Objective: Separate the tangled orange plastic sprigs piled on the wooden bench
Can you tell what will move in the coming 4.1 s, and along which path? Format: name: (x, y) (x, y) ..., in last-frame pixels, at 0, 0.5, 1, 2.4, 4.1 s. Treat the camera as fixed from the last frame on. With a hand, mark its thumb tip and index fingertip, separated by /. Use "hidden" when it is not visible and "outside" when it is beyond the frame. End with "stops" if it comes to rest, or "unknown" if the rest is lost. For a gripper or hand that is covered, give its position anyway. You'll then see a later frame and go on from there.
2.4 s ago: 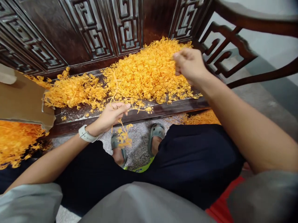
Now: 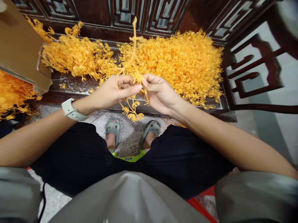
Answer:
orange plastic sprig: (133, 84) (129, 95) (154, 108) (160, 52) (152, 0)
bare orange plastic stem: hidden (166, 78) hidden (177, 121) hidden
left hand: (145, 85)/(132, 95) (155, 80)/(145, 85) (157, 79)/(150, 80) (165, 43)/(160, 44) outside/(153, 12)
right hand: (137, 81)/(144, 86) (152, 56)/(151, 75) (177, 44)/(176, 47) (187, 112)/(177, 117) (233, 5)/(202, 26)

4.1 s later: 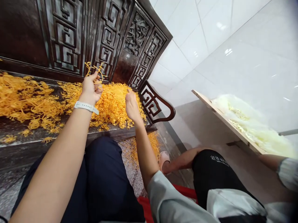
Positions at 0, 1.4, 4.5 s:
orange plastic sprig: (95, 72) hidden (70, 68)
right hand: (132, 88)/(125, 89) (123, 203)/(124, 200) (121, 160)/(118, 162)

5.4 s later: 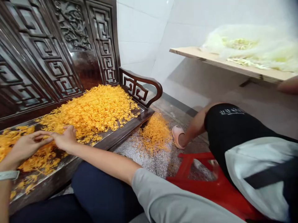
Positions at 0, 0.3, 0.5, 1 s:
orange plastic sprig: (40, 132) (47, 136) (48, 138) (49, 140)

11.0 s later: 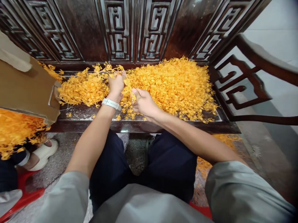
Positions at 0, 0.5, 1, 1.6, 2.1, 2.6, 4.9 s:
orange plastic sprig: (112, 73) (106, 63) (112, 67) (122, 73) (122, 77) (105, 71) (123, 85)
left hand: (126, 68)/(123, 76) (108, 69)/(107, 76) unknown
right hand: (129, 88)/(135, 97) (109, 160)/(112, 157) (160, 58)/(148, 73) (140, 79)/(142, 86) (131, 88)/(137, 98) (139, 115)/(141, 112) (160, 72)/(156, 76)

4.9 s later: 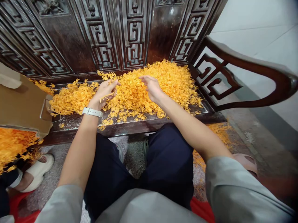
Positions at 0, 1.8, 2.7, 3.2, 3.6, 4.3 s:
orange plastic sprig: (110, 90) (106, 112) (118, 111) (114, 110) (85, 124) (104, 128)
left hand: (119, 80)/(117, 85) (121, 93)/(116, 100) (133, 102)/(123, 108) (129, 104)/(116, 107) (101, 105)/(95, 110) (129, 113)/(121, 115)
right hand: (142, 75)/(140, 79) (154, 72)/(156, 74) (140, 63)/(146, 78) (136, 65)/(145, 79) (166, 74)/(167, 84) (119, 105)/(132, 107)

